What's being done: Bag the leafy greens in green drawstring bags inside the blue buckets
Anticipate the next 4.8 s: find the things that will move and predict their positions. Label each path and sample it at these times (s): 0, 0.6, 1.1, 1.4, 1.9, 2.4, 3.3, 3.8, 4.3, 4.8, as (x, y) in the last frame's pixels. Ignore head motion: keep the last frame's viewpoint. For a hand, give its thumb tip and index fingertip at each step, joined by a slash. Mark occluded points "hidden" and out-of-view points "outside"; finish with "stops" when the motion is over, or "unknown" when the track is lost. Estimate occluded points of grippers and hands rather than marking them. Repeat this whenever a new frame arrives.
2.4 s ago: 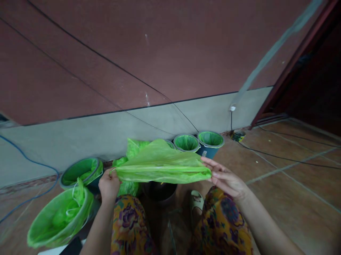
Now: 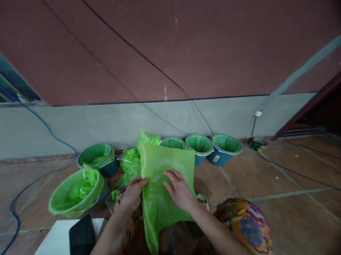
green plastic drawstring bag: (166, 188) (128, 219) (124, 220) (126, 219) (139, 192) (159, 178) (157, 185) (150, 202) (151, 202) (151, 197)
right hand: (167, 182)/(164, 173) (151, 193)/(153, 186) (152, 189)/(154, 184) (156, 184)/(154, 179) (183, 161)/(180, 150) (201, 167)/(194, 157) (199, 156)/(198, 158) (179, 181)/(179, 184) (178, 178)/(175, 185) (188, 182)/(187, 168)

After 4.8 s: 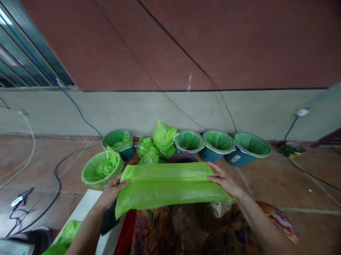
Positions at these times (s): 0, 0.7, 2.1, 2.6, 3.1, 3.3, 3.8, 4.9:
green plastic drawstring bag: (169, 184) (172, 175) (156, 188) (156, 197) (155, 191) (164, 167) (187, 170) (185, 169)
left hand: (132, 182)/(133, 175) (126, 168)/(129, 160) unknown
right hand: (209, 177)/(207, 163) (220, 174)/(214, 165) (199, 188)/(192, 180) unknown

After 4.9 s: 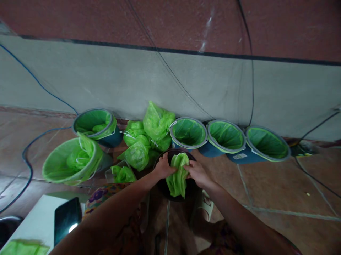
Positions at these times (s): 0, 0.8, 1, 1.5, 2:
green plastic drawstring bag: (178, 174) (186, 182) (186, 184) (185, 182) (180, 175)
left hand: (176, 170)/(169, 154) (171, 156)/(175, 148) (173, 154)/(168, 154) (164, 164)/(166, 165) (158, 163)/(160, 156)
right hand: (183, 166)/(182, 167) (184, 176)/(182, 173) (181, 176)/(181, 175) (197, 178)/(197, 176) (205, 167)/(203, 161)

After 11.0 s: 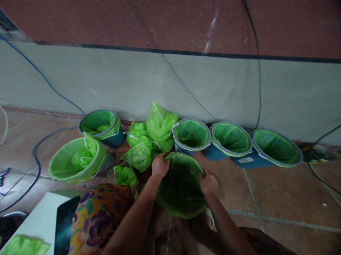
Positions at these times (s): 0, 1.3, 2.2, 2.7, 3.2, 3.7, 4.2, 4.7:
right hand: (201, 172)/(204, 169) (187, 158)/(186, 158) unknown

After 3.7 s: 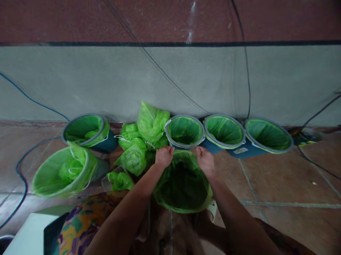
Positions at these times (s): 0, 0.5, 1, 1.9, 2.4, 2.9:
left hand: (174, 148)/(172, 151) (172, 157)/(170, 157) (167, 158)/(163, 147) (164, 162)/(165, 162) (169, 156)/(168, 156) (166, 154)/(162, 146)
right hand: (198, 149)/(196, 148) (192, 158)/(191, 159) (199, 175)/(200, 173) (186, 158)/(184, 156) unknown

